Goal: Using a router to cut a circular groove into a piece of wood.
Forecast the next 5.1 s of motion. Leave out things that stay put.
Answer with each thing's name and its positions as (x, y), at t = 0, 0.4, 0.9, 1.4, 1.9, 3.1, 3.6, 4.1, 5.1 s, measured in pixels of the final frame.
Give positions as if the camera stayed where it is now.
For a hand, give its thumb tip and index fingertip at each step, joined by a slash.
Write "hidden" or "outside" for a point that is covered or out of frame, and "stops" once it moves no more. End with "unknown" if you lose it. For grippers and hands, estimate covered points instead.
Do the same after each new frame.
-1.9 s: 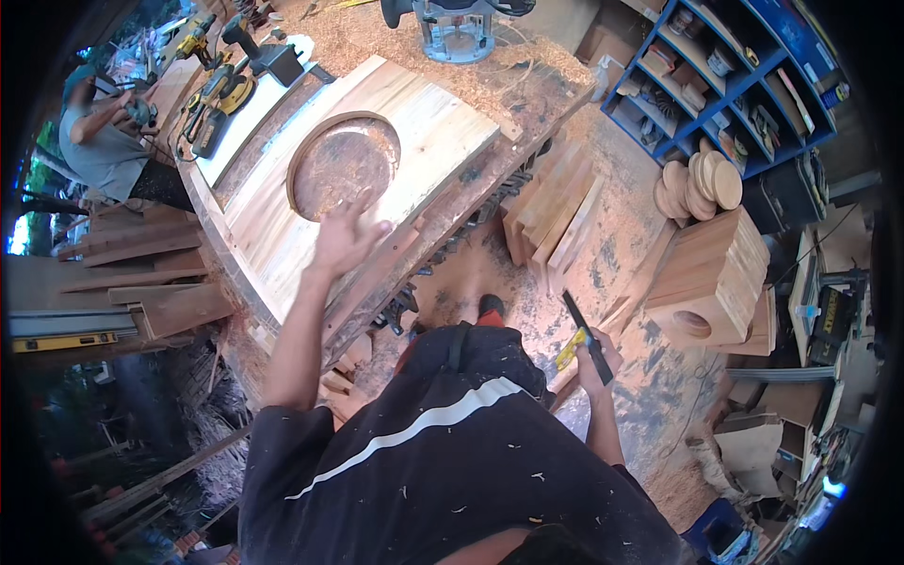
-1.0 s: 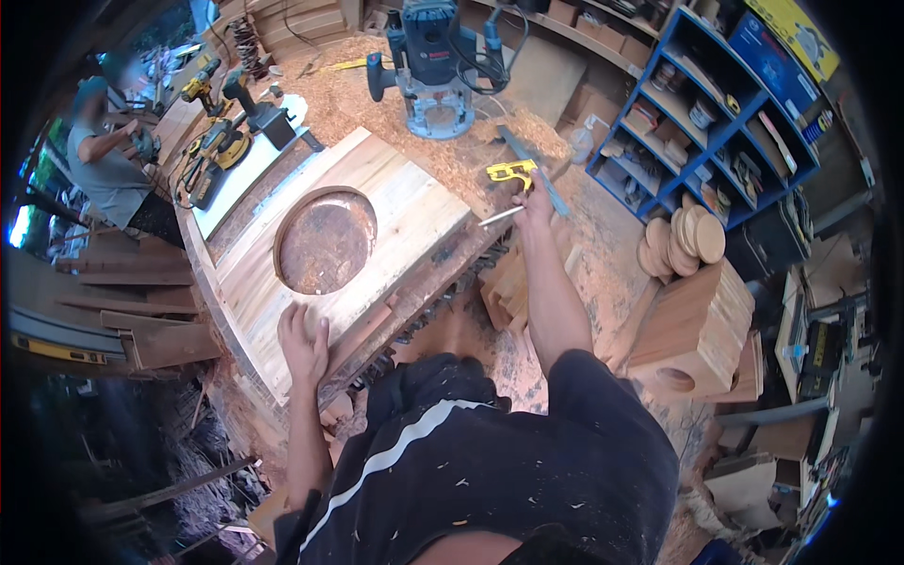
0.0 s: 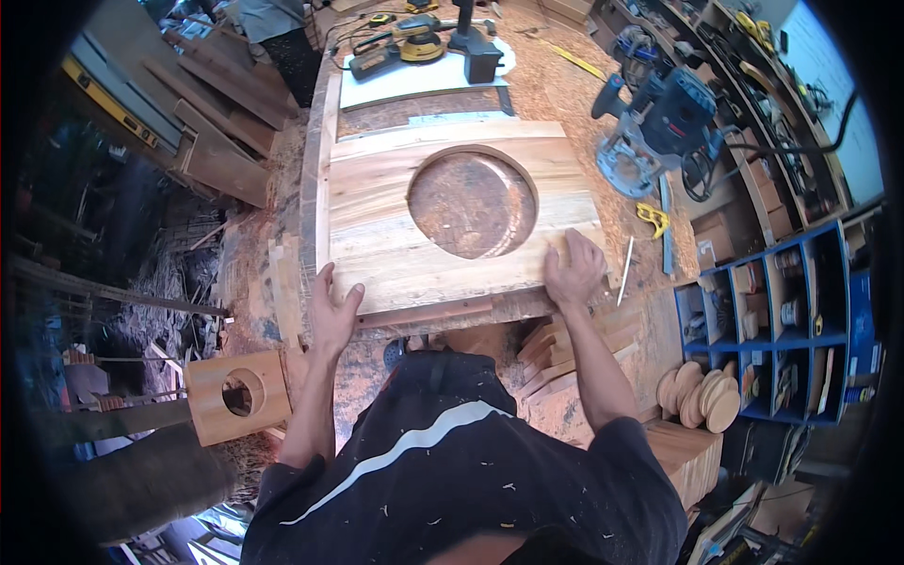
yellow combination square: (658, 219) (658, 219) (658, 219) (658, 219) (658, 219) (687, 269) (435, 265) (325, 232) (324, 289)
white pencil: (624, 270) (624, 270) (624, 270) (624, 270) (617, 268) (703, 297) (609, 296) (461, 293) (445, 181)
left hand: (358, 287)/(330, 266) (351, 279)/(325, 262) (386, 230)/(346, 200) (367, 220)/(338, 197) (349, 241)/(327, 230) (567, 311)/(572, 270) (452, 279)/(454, 255) (327, 229)/(334, 249) (328, 298)/(322, 311)
right hand: (553, 248)/(566, 231) (545, 252)/(555, 236) (526, 221)/(543, 193) (556, 247)/(567, 234) (619, 268)/(621, 266) (676, 289)/(678, 298) (442, 297)/(441, 304) (428, 299)/(430, 301) (419, 197)/(420, 194)

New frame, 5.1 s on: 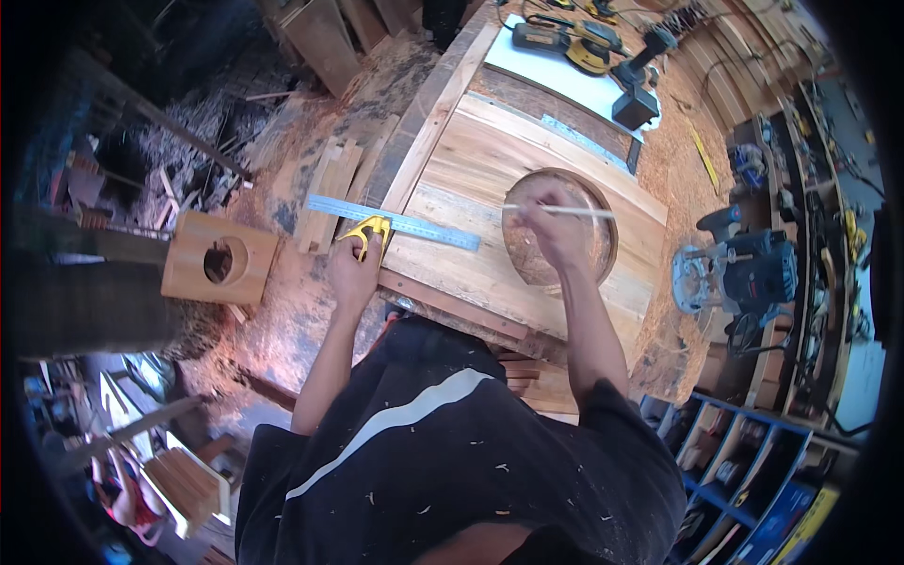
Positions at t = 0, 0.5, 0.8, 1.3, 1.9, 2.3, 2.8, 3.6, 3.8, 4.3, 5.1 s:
yellow combination square: (377, 229) (377, 231) (379, 230) (378, 231) (329, 174) (443, 64) (527, 74) (530, 65) stops
white pencil: (559, 210) (486, 166) (497, 162) (514, 162) (592, 270) (600, 369) (533, 461) (614, 430) (641, 362) (478, 303) (272, 322)
dark box-shaped pencil sharpener: (634, 109) (634, 109) (634, 109) (634, 109) (634, 109) (634, 109) (634, 109) (635, 112) (617, 118) (511, 188) (334, 347)
left hand: (376, 239)/(362, 247) (380, 240)/(367, 252) (382, 240)/(370, 253) (382, 243)/(369, 252) (329, 185)/(331, 195) (446, 64)/(447, 70) (524, 69)/(525, 76) (635, 129)/(624, 98) (611, 100)/(616, 114) (476, 161)/(522, 186) (324, 353)/(361, 320)
right hand: (525, 207)/(528, 204) (460, 187)/(464, 184) (471, 176)/(474, 178) (483, 180)/(488, 182) (574, 256)/(561, 259) (596, 344)/(582, 343) (533, 429)/(525, 432) (599, 411)/(595, 406) (624, 365)/(631, 347) (490, 303)/(492, 286) (372, 368)/(370, 355)

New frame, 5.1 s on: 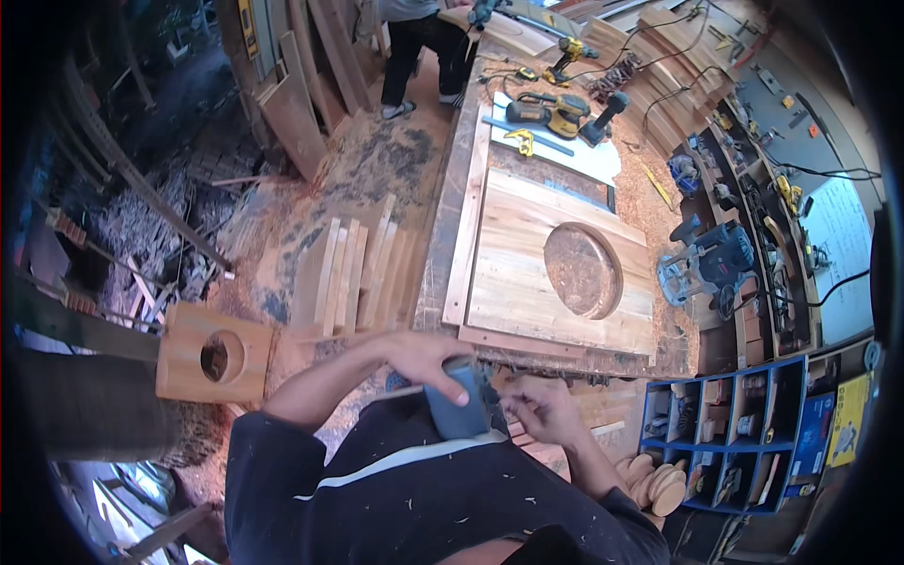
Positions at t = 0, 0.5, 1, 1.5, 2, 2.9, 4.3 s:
dark box-shaped pencil sharpener: (460, 401) (457, 410) (469, 412) (472, 411) (475, 406) (460, 399) (488, 394)
left hand: (464, 405)/(469, 373) (458, 420)/(463, 381) (461, 425)/(466, 383) (464, 423)/(470, 383) (459, 417)/(469, 367) (456, 397)/(467, 377) (485, 401)/(482, 367)
right hand: (506, 405)/(503, 394) (497, 411)/(493, 410) (501, 370)/(495, 374) (507, 381)/(505, 375) (494, 403)/(493, 396) (487, 404)/(485, 402) (500, 411)/(515, 362)

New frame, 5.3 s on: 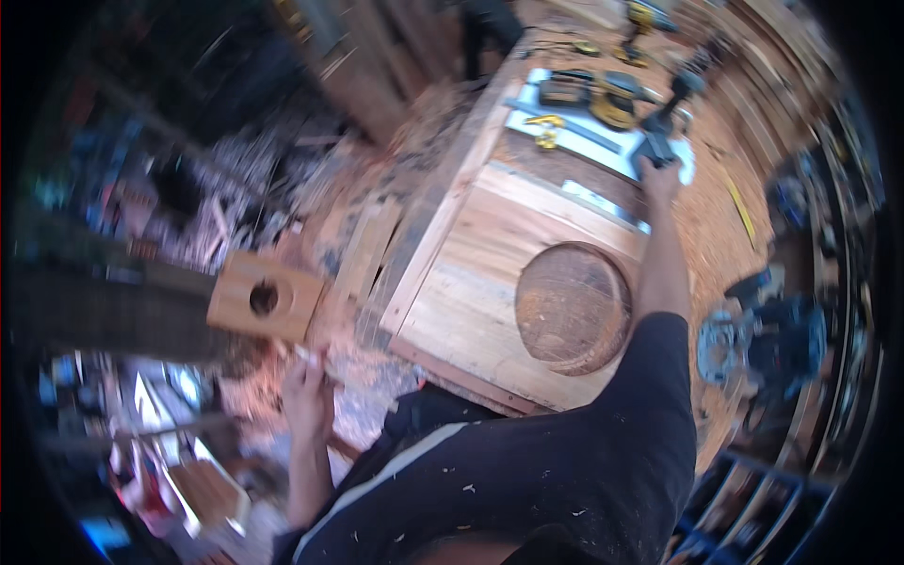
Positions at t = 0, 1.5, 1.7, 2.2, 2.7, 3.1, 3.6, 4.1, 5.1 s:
wooden panel with round hole: (530, 297) (563, 297) (560, 297) (567, 299) (571, 302) (577, 299) (547, 289) stops
white pencil: (314, 364) outside hidden hidden hidden hidden hidden hidden hidden
blue Bosch plunge router: (770, 347) (770, 347) (770, 347) (770, 347) (770, 347) (770, 347) (770, 347) (775, 346) (647, 368)
left hand: (315, 353)/(329, 344) (432, 341)/(438, 329) (432, 339)/(436, 328) (436, 344)/(441, 332) (438, 347)/(442, 339) (437, 350)/(441, 342) (510, 291)/(516, 274) (758, 273)/(743, 267) (577, 279)/(569, 270)
right hand: (642, 156)/(674, 156) outside unknown

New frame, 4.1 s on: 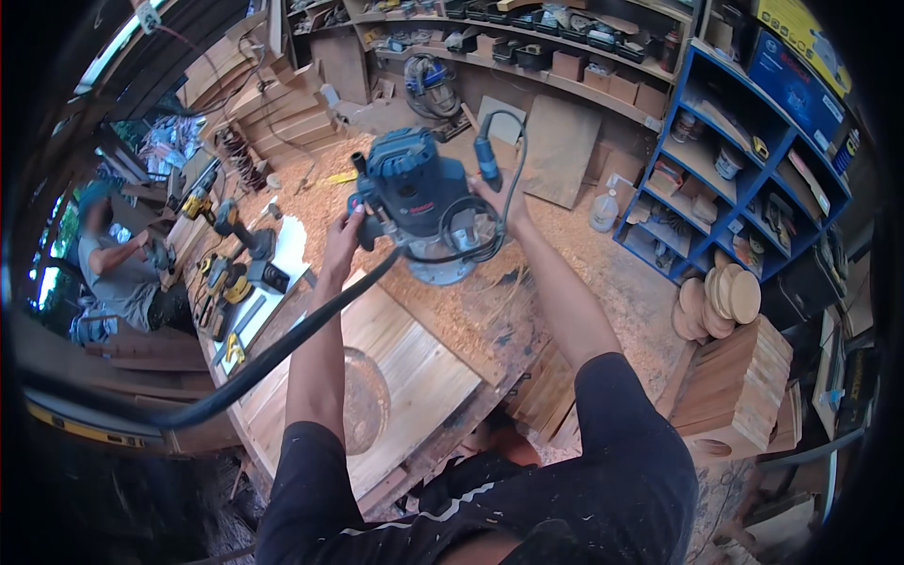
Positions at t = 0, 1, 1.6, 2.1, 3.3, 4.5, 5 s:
blue Bosch plunge router: (424, 198) (327, 403) (334, 396) (334, 407) (348, 403) (346, 421) (332, 435)
left hand: (359, 208)/(365, 216) (287, 417)/(285, 416) (273, 387)/(277, 392) (273, 409)/(279, 410) (289, 412)/(286, 414) (298, 432)/(290, 434) (300, 453)/(282, 447)
right hand: (471, 181)/(482, 178) (380, 337)/(381, 317) (370, 330)/(383, 318) (370, 343)/(381, 325) (382, 333)/(390, 322) (374, 346)/(386, 333) (358, 363)/(369, 348)

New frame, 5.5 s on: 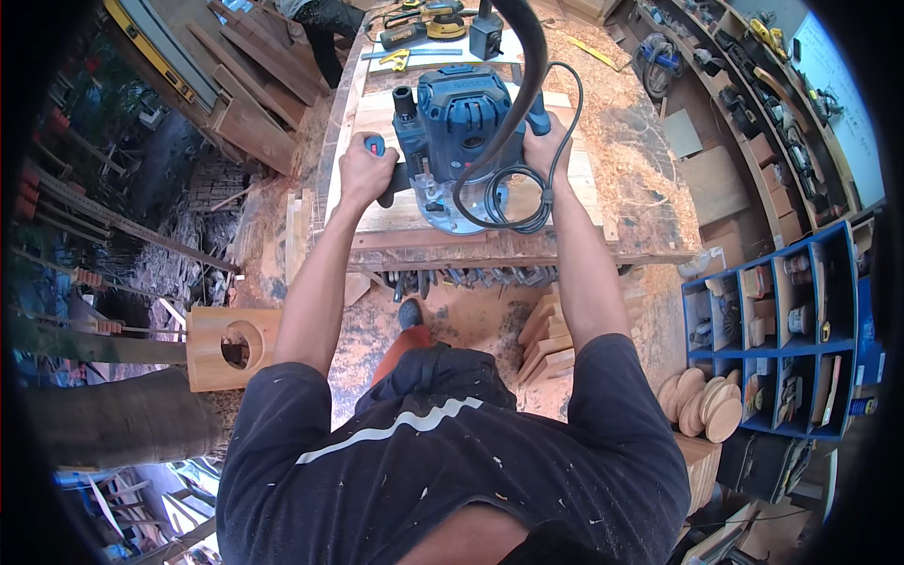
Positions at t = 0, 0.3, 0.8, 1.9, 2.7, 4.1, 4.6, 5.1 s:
blue Bosch plunge router: (462, 141) (451, 138) (435, 135) (412, 118) (408, 102) (437, 76) (455, 74) (464, 73)
left hand: (391, 150)/(375, 139) (382, 149)/(367, 140) (370, 147)/(354, 136) (357, 122)/(338, 112) (351, 101)/(331, 93) (372, 76)/(355, 70) (388, 75)/(373, 69) (395, 70)/(380, 64)
right hand: (519, 117)/(530, 121) (512, 115)/(521, 115) (497, 113)/(509, 113) (477, 101)/(491, 103) (466, 82)/(480, 86) (484, 57)/(492, 62) (494, 59)/(502, 60) (506, 57)/(512, 59)

